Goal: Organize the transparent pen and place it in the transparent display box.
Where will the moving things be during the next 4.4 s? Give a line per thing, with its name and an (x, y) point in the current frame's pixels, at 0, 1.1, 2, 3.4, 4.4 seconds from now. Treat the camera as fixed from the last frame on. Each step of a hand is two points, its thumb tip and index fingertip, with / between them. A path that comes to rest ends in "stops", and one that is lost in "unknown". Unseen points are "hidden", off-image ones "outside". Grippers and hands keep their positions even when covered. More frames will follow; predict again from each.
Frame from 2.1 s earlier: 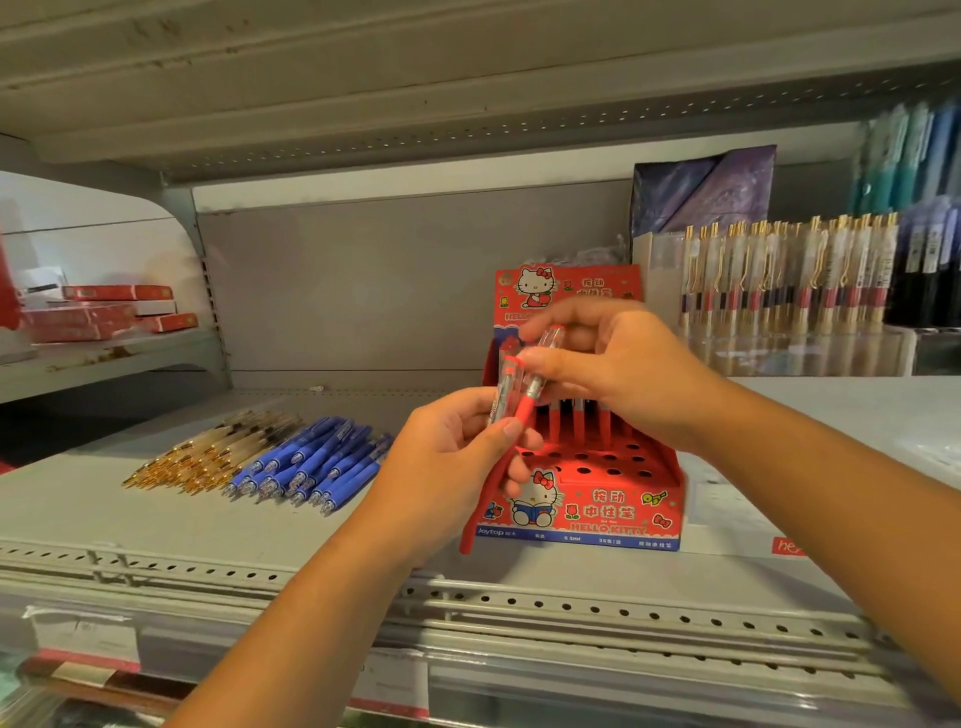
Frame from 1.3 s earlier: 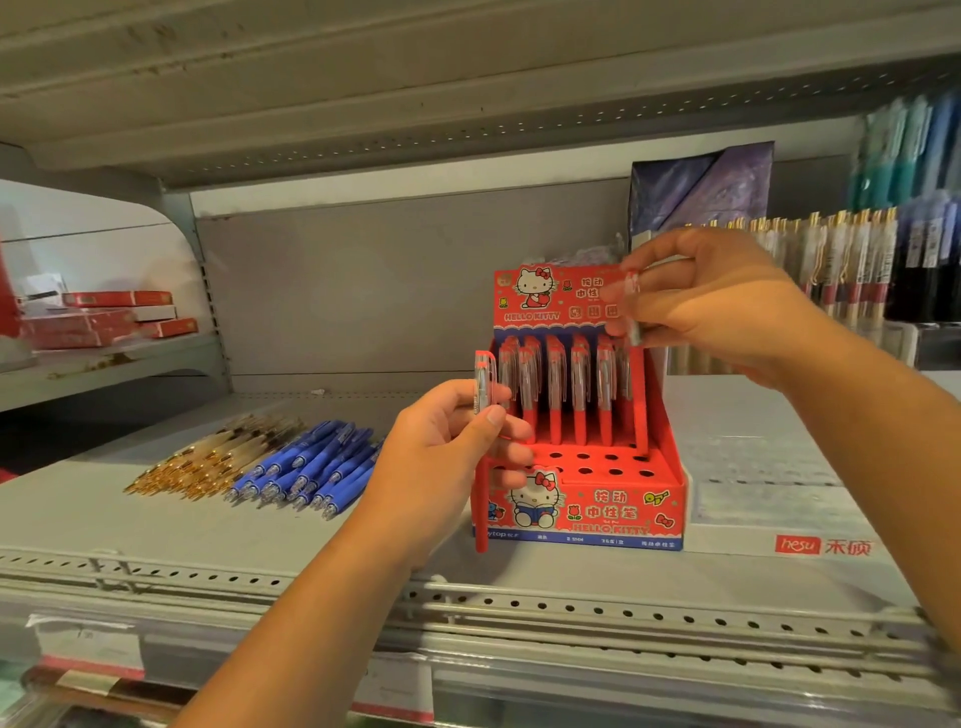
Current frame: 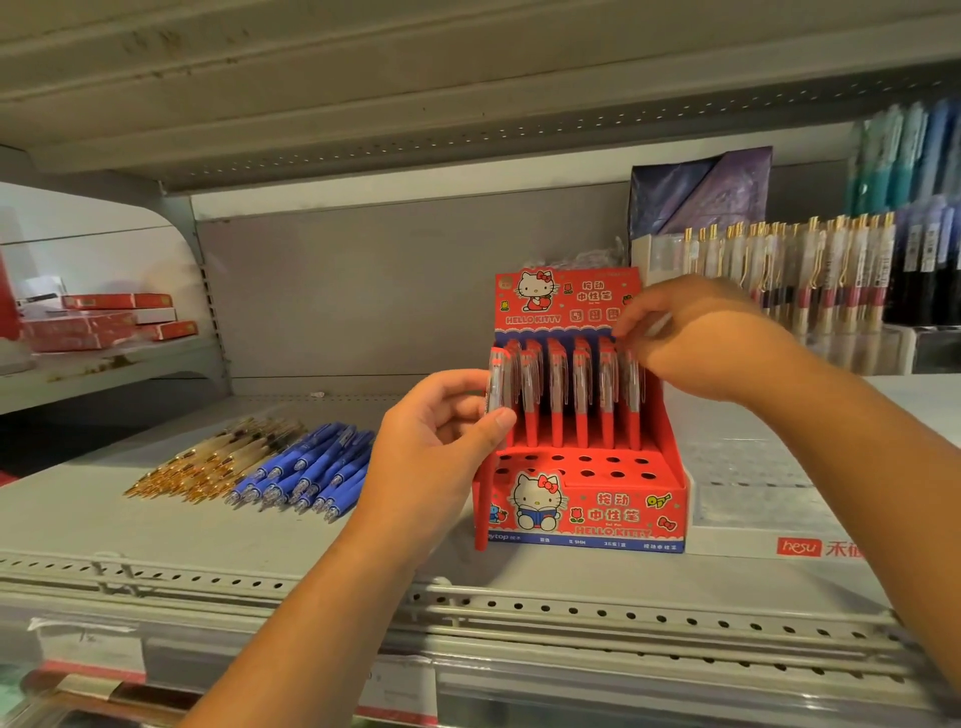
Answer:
red gel pen: (488, 447) (534, 386) (505, 406) hidden hidden
bunch of transparent gold-trimmed pens: (198, 464) (198, 464) (198, 464) (102, 461) (113, 456)
left hand: (509, 407)/(504, 379) (526, 487)/(497, 431) (526, 482)/(501, 431) (200, 429)/(179, 454) (208, 458)/(186, 453)
right hand: (636, 341)/(611, 337) (547, 335)/(562, 304) (515, 397)/(497, 352) (225, 432)/(240, 439) (239, 436)/(243, 431)

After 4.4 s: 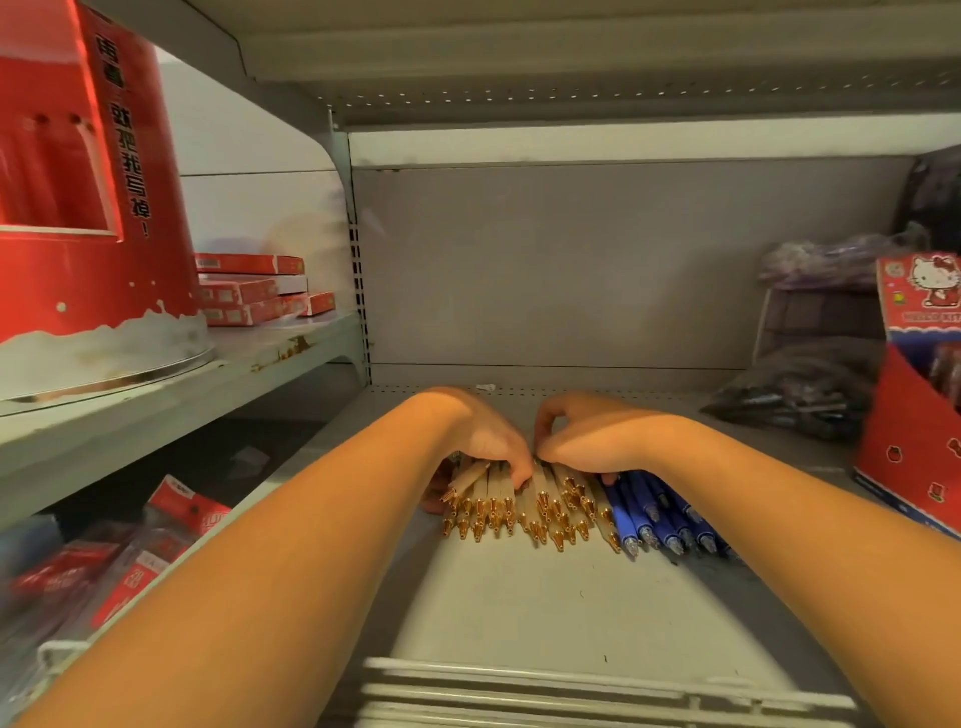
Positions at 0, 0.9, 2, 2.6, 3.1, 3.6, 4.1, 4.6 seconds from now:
bunch of transparent gold-trimmed pens: (480, 492) (462, 490) outside hidden hidden outside outside outside
left hand: (515, 482)/(495, 477) (480, 481)/(476, 483) outside unknown
right hand: (539, 452)/(531, 444) (550, 455)/(549, 449) outside unknown

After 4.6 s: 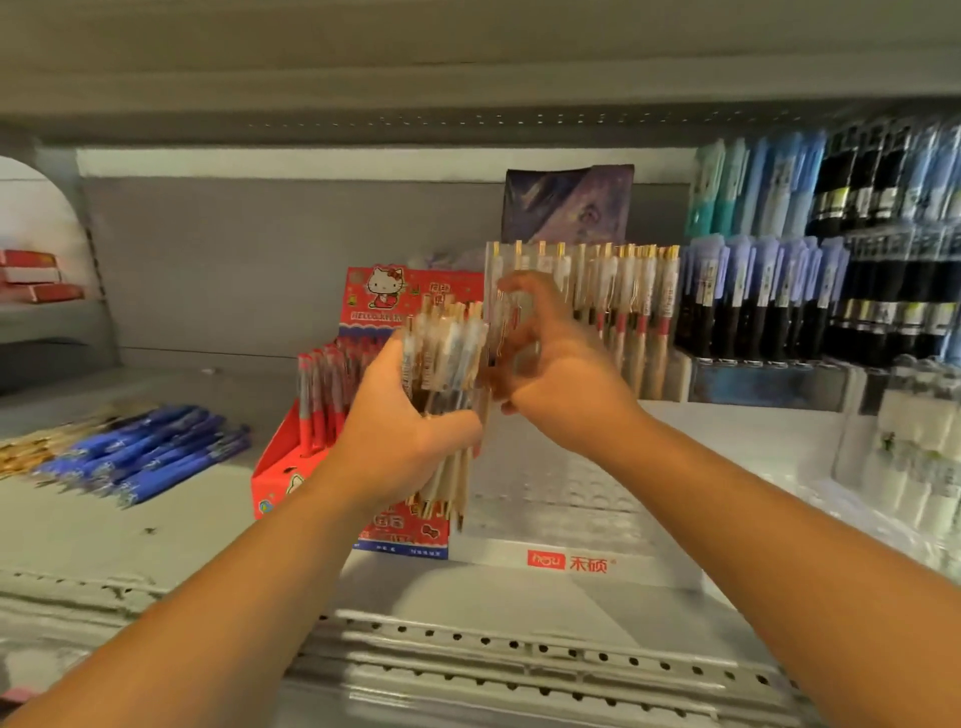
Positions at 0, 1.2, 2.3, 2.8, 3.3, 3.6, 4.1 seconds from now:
transparent gold-trimmed pen: (493, 368) hidden (489, 429) stops
transparent gold-trimmed pen: hidden (481, 427) (525, 395) (524, 402) (514, 416) (511, 417) (509, 428)
left hand: (474, 423)/(470, 348) (501, 421)/(491, 349) (480, 408)/(469, 349) (483, 410)/(473, 345) (485, 412)/(477, 348) (488, 412)/(476, 353) (492, 412)/(481, 355)
right hand: (488, 376)/(486, 279) (478, 387)/(479, 372) (508, 366)/(538, 329) (525, 356)/(546, 346) (522, 377)/(532, 365) (515, 381)/(519, 359) (514, 372)/(509, 366)

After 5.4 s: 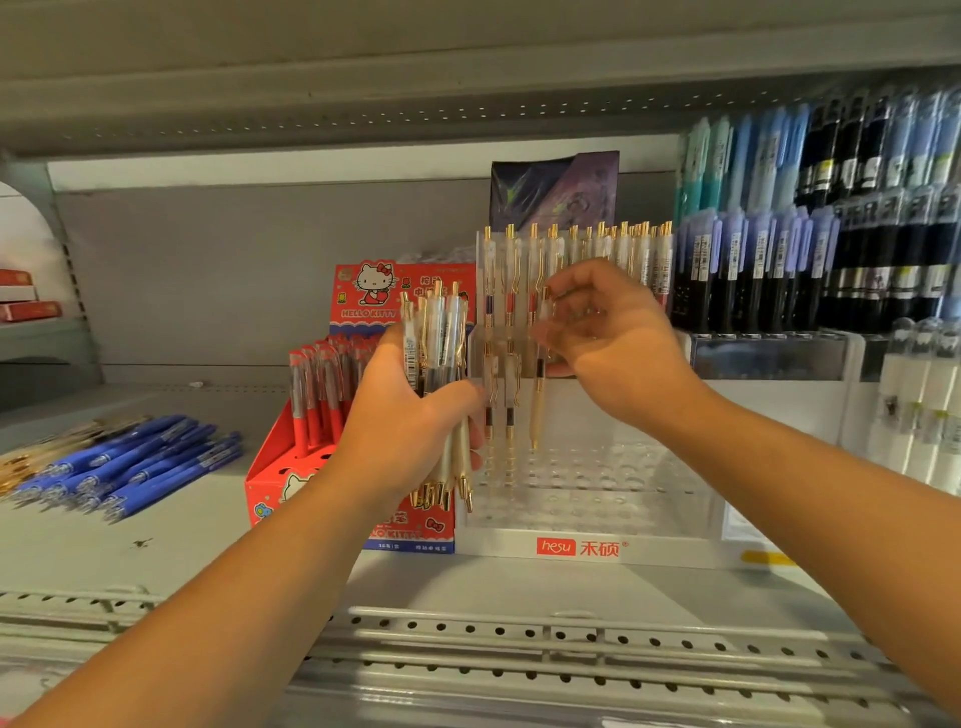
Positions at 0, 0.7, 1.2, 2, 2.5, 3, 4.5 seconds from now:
bunch of transparent gold-trimmed pens: (437, 393) (453, 392) (466, 403) (457, 401) (459, 401) stops
transparent gold-trimmed pen: (541, 369) (531, 416) (541, 417) stops
transparent gold-trimmed pen: hidden hidden (496, 376) (559, 359) (553, 416) (567, 417) (567, 417)
transparent gold-trimmed pen: hidden hidden hidden hidden hidden (498, 421) (576, 415)
left hand: (484, 387)/(460, 328) (495, 382)/(476, 324) (517, 396)/(504, 338) (498, 388)/(487, 345) (502, 389)/(502, 366) (506, 387)/(514, 357) (505, 393)/(506, 371)
right hand: (536, 326)/(544, 292) (520, 355)/(524, 351) (506, 344)/(508, 315) (561, 312)/(554, 287) (555, 376)/(549, 370) (495, 351)/(495, 316) (592, 374)/(575, 348)

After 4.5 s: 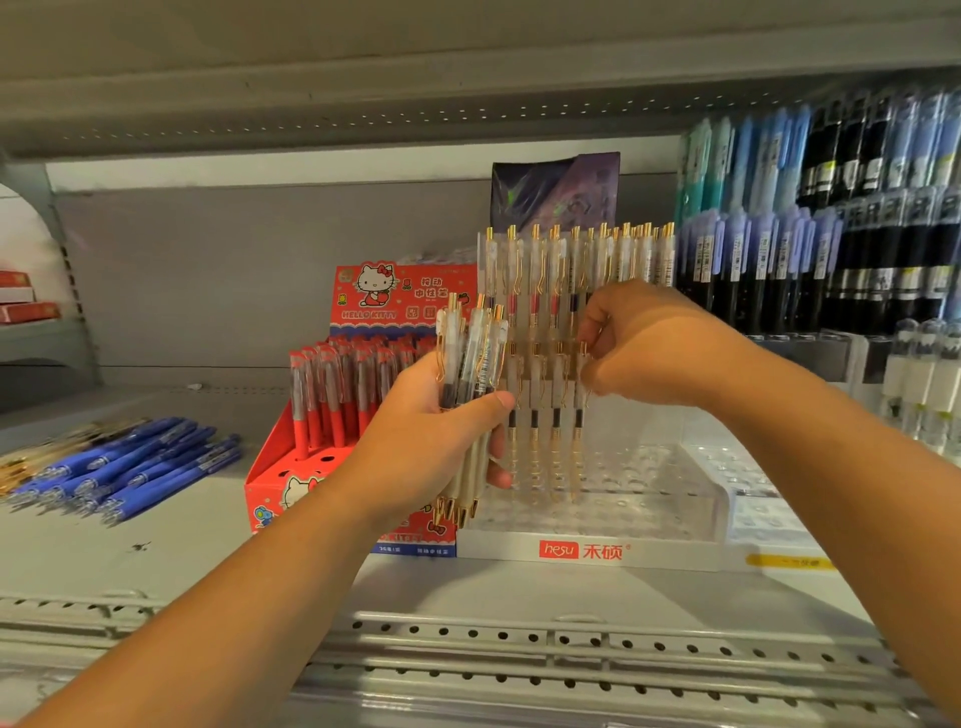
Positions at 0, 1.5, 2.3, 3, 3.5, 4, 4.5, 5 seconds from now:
bunch of transparent gold-trimmed pens: (468, 405) (470, 406) (490, 402) (489, 392) (495, 399) (516, 406) (535, 421) (480, 400)
transparent gold-trimmed pen: (578, 417) (605, 364) (600, 419) stops
transparent gold-trimmed pen: hidden hidden (528, 369) (628, 357) (628, 377) (627, 415) hidden hidden
transparent gold-trimmed pen: hidden hidden hidden hidden hidden hidden (583, 411) (589, 387)
left hand: (507, 395)/(508, 373) (510, 383)/(515, 359) (532, 370)/(543, 376) (536, 377)/(527, 347) (527, 389)/(534, 390) (552, 401)/(554, 383) (577, 400)/(582, 368) (511, 361)/(516, 363)
right hand: (594, 376)/(577, 349) (611, 313)/(614, 294) (567, 328)/(555, 296) (617, 303)/(622, 283) (612, 328)/(624, 314) (616, 368)/(623, 366) (572, 370)/(563, 334) (595, 323)/(597, 310)

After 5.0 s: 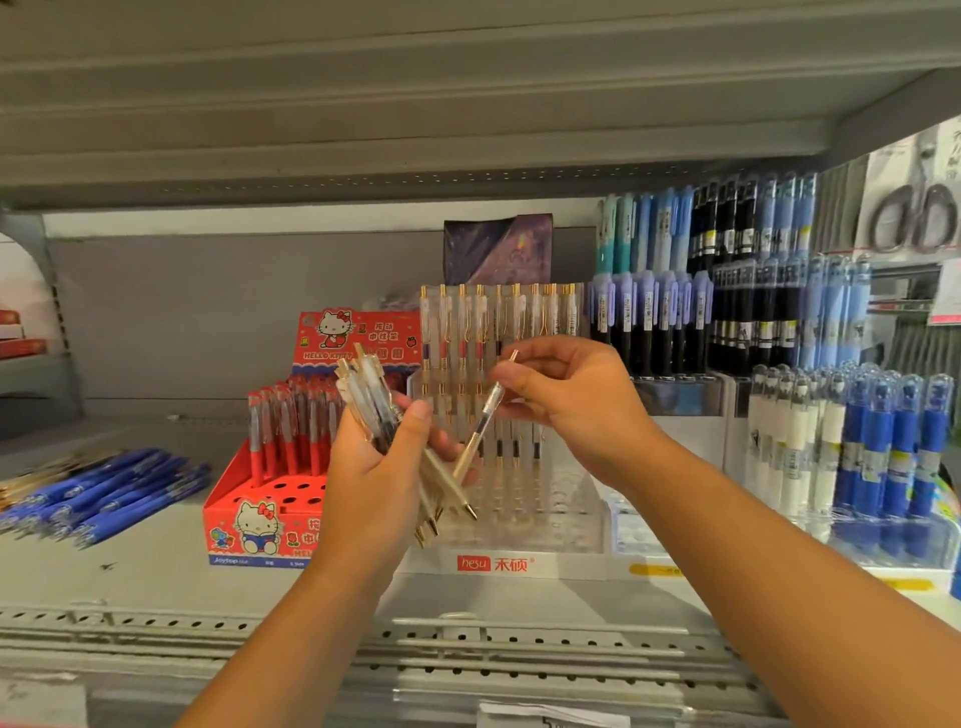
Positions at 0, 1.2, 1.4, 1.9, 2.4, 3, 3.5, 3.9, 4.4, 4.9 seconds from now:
bunch of transparent gold-trimmed pens: (393, 435) (437, 447) (439, 444) (428, 447) (431, 437) (431, 440) (368, 449) (371, 451) (311, 423) (331, 418)
transparent gold-trimmed pen: (482, 425) (553, 447) (553, 449) (553, 449) (553, 449) (553, 449) (553, 449) hidden hidden hidden
transparent gold-trimmed pen: hidden hidden hidden (497, 416) (575, 394) (565, 446) (563, 450) hidden hidden hidden
transparent gold-trimmed pen: hidden hidden hidden hidden hidden hidden hidden (393, 466) (423, 397) (431, 446)
left hand: (421, 403)/(424, 405) (463, 422)/(466, 412) (467, 425)/(472, 409) (455, 419)/(462, 407) (457, 424)/(464, 410) (456, 421)/(466, 412) (399, 426)/(421, 428) (408, 430)/(422, 419) (337, 393)/(356, 396) (353, 422)/(355, 434)
right hand: (497, 370)/(499, 359) (534, 407)/(554, 400) (519, 362)/(519, 359) (512, 364)/(512, 351) (587, 346)/(582, 335) (567, 400)/(579, 409) (541, 358)/(536, 361) (402, 415)/(407, 411) (437, 356)/(438, 349) (431, 414)/(423, 404)

